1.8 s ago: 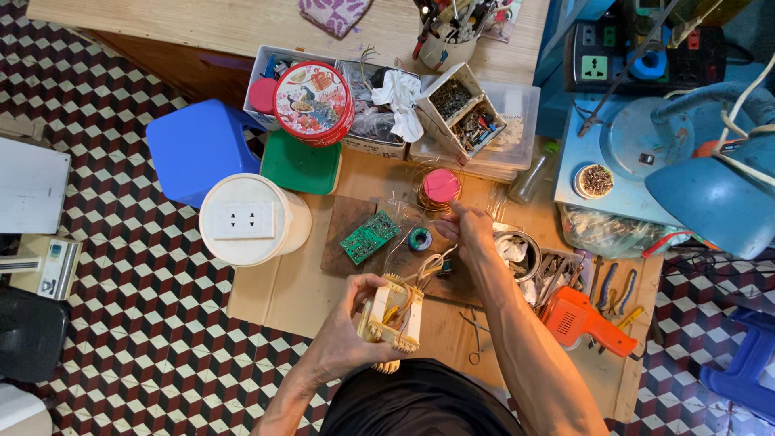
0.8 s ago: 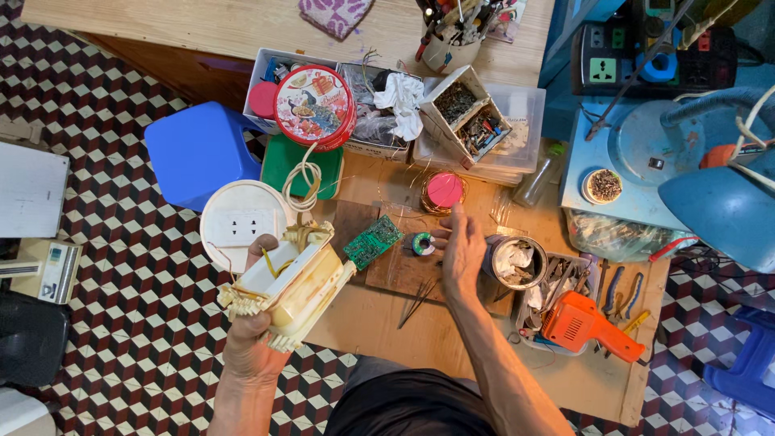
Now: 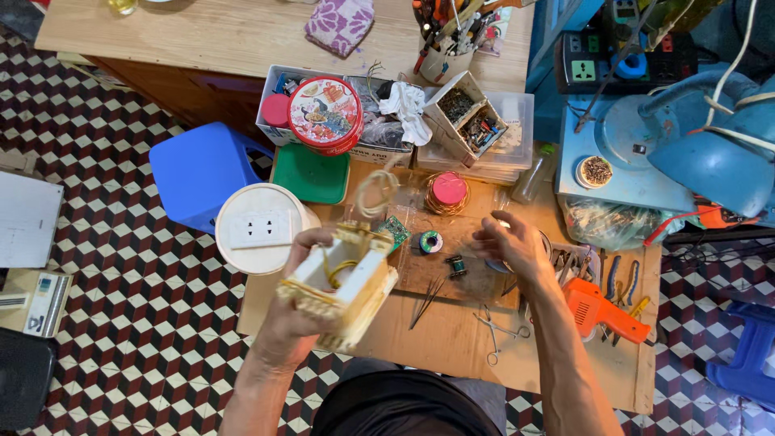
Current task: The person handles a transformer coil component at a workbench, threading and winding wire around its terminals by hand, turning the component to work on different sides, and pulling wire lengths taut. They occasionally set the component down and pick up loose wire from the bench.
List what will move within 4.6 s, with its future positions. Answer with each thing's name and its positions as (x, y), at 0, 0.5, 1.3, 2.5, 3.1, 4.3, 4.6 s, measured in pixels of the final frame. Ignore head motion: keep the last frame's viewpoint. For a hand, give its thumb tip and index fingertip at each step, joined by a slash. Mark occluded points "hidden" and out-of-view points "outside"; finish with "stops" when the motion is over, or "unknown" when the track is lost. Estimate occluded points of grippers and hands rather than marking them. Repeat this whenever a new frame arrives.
cream plastic transformer bobbin with leads: (340, 283) (432, 361) (367, 303) (368, 324) outside outside outside
loose length of copper wire: (480, 230) (469, 273) (452, 254) (480, 300) hidden outside outside
left hand: (344, 324)/(333, 239) (428, 396)/(445, 332) (362, 318)/(377, 299) (363, 346)/(384, 319) outside outside outside
right hand: (487, 218)/(487, 213) (502, 251)/(456, 260) (450, 257)/(439, 260) (511, 331)/(502, 302) outside outside outside

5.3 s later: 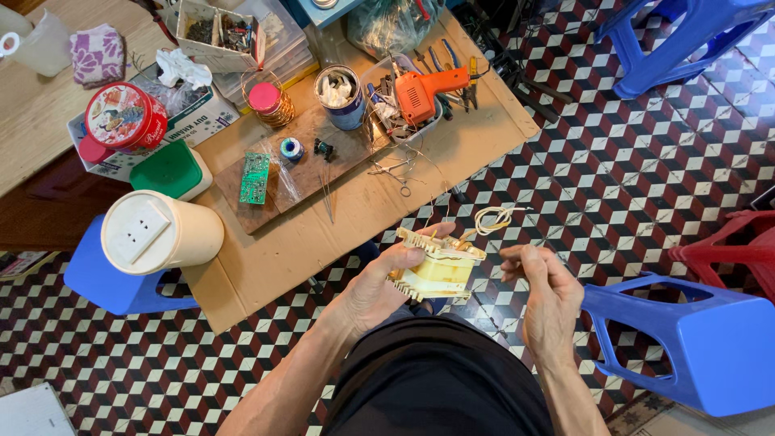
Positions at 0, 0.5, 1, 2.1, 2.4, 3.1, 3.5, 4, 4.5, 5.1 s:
cream plastic transformer bobbin with leads: (436, 266) (429, 304) (425, 350) (419, 317) (426, 308) (428, 294) (424, 300) (419, 290) (394, 242) (370, 177)
loose length of copper wire: (436, 185) (446, 179) (370, 203) (423, 184) (375, 189) (423, 196) (456, 225) (450, 223) (449, 178) (411, 172)
left hand: (419, 255)/(451, 229) (426, 320)/(455, 268) (433, 383)/(451, 315) (433, 343)/(405, 293) (438, 326)/(414, 286) (433, 297)/(418, 289) (423, 283)/(419, 295) (405, 261)/(429, 287) (390, 222)/(387, 225) (348, 147)/(346, 179)
right hand: (517, 249)/(496, 255) (466, 219)/(445, 221) (423, 266)/(411, 273) (418, 258)/(409, 263) (418, 262)/(412, 264) (445, 271)/(437, 269) (453, 291)/(446, 290) (440, 275)/(429, 283) (423, 218)/(409, 228) (417, 196)/(412, 233)

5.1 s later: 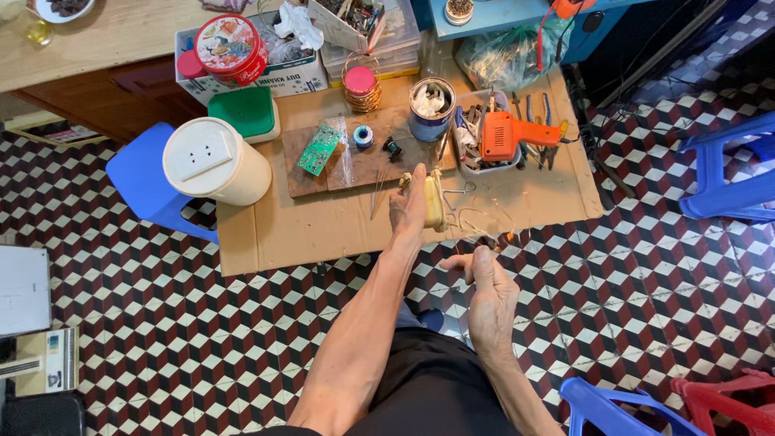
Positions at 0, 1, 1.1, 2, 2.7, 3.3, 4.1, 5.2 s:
cream plastic transformer bobbin with leads: (427, 201) (454, 197) (463, 201) (479, 171) (497, 165) (584, 246) (593, 247) (542, 281)
loose length of copper wire: (487, 224) (561, 252) (562, 253) (663, 414) outside (601, 324) (589, 319) (626, 274)
left hand: (421, 166)/(403, 192) (450, 160)/(464, 170) (460, 167)/(472, 174) (489, 146)/(487, 145) (504, 138)/(511, 143) (601, 228)/(577, 211) (614, 215)/(598, 214) (555, 287)/(580, 258)
right hand: (485, 249)/(462, 281) (571, 292)/(538, 315) (583, 296)/(548, 317) (660, 431)/(635, 422) outside (571, 327)/(578, 316) (583, 313)/(569, 301) (588, 273)/(587, 299)

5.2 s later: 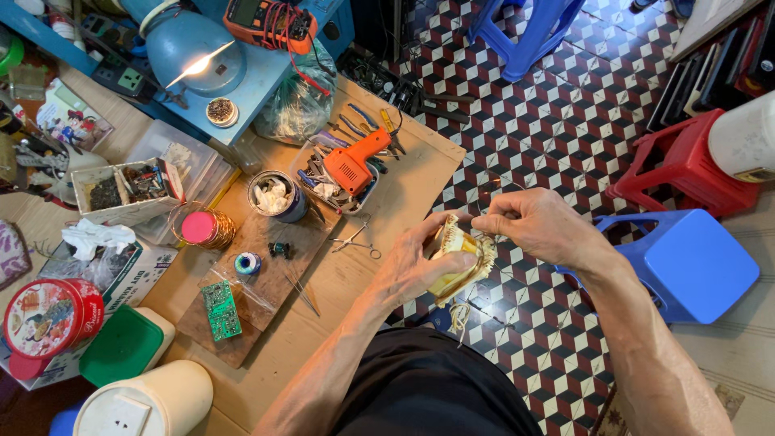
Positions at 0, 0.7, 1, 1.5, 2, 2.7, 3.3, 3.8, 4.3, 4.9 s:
cream plastic transformer bobbin with leads: (458, 259) (463, 261) (464, 255) (470, 231) (482, 227) (484, 257) (462, 286) (462, 287) (459, 264) (461, 245)
loose length of copper wire: (499, 200) (527, 205) (509, 274) (601, 313) (552, 346) (552, 269) (624, 202) (634, 232) (610, 265) (548, 307)
left hand: (468, 260)/(465, 216) (478, 277)/(466, 234) (476, 259)/(458, 223) (482, 203)/(453, 203) (484, 189)/(475, 202) (492, 213)/(496, 227) (479, 259)/(467, 254) (475, 262)/(465, 258) (474, 239)/(445, 232) (469, 215)/(445, 222)
right hand: (479, 221)/(494, 238) (486, 225)/(501, 245) (491, 232)/(512, 248) (489, 286)/(491, 296) (487, 313)/(477, 320) (483, 272)/(470, 268) (501, 245)/(498, 238) (499, 248)/(506, 248) (492, 253)/(503, 261) (502, 283)/(490, 283)

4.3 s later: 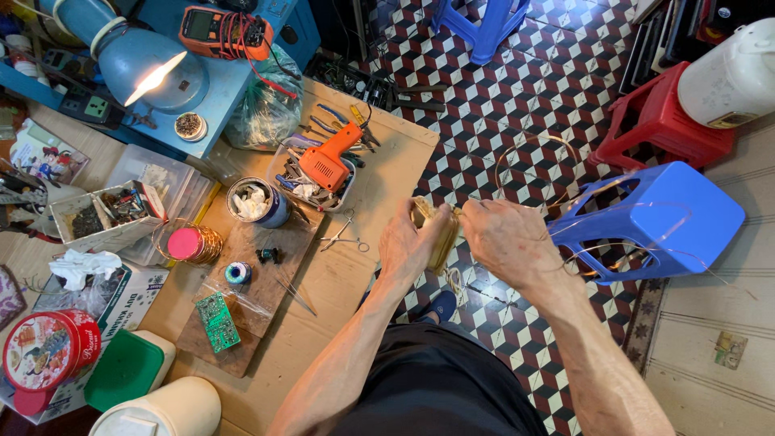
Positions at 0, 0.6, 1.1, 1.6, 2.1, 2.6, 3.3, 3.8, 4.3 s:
cream plastic transformer bobbin with leads: (437, 236) (438, 219) (441, 211) (442, 215) (444, 210) (401, 250) (311, 234) (307, 193) (261, 191)
loose length of copper wire: (575, 212) (524, 263) (492, 279) (471, 267) (476, 237) (456, 161) (324, 125) (315, 71) (288, 133)
left hand: (447, 209)/(421, 208) (439, 187)/(421, 200) (437, 177)/(430, 192) (430, 181)/(428, 194) (424, 166)/(442, 179) (395, 216)/(399, 218) (296, 209)/(311, 211) (300, 172)/(293, 181) (255, 176)/(241, 194)
right hand: (464, 219)/(476, 225) (478, 246)/(467, 248) (456, 270)/(449, 269) (460, 268)/(453, 270) (464, 251)/(452, 255) (423, 219)/(407, 217) (319, 200)/(321, 192) (313, 162)/(311, 159) (290, 158)/(275, 150)

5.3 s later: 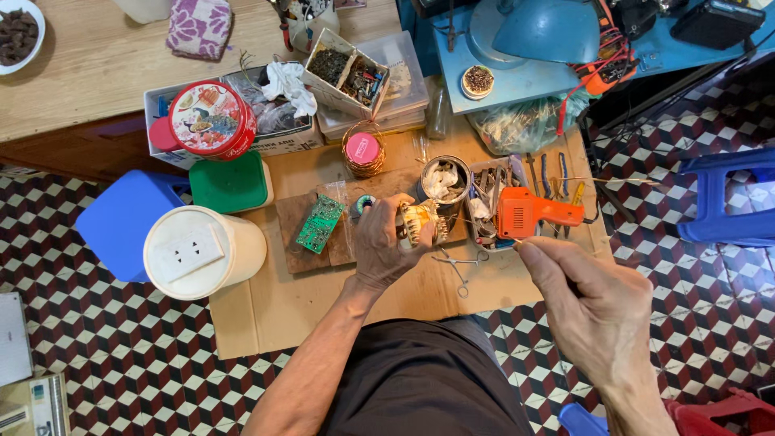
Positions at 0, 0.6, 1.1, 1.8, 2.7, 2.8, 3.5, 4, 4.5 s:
cream plastic transformer bobbin with leads: (419, 224) (424, 204) (445, 196) (460, 201) (474, 236) (478, 243) (484, 291) (489, 301) (473, 303)
loose length of copper wire: (569, 206) (546, 234) (553, 267) (497, 311) (478, 288) (499, 281) (616, 199) (623, 216) (603, 207)
left hand: (431, 225)/(408, 204) (434, 196)/(411, 180) (450, 173)/(437, 167) (456, 161)/(440, 178) (462, 184)/(481, 203) (469, 186)/(489, 203) (497, 264)/(497, 257) (500, 281)/(496, 269) (464, 248)/(486, 265)
right hand: (530, 251)/(529, 238) (528, 279)/(528, 268) (514, 305)/(512, 291) (463, 306)/(461, 291) (484, 296)/(466, 291) (497, 292)/(479, 289) (549, 257)/(552, 250) (543, 262)/(546, 257) (552, 252)/(551, 247)

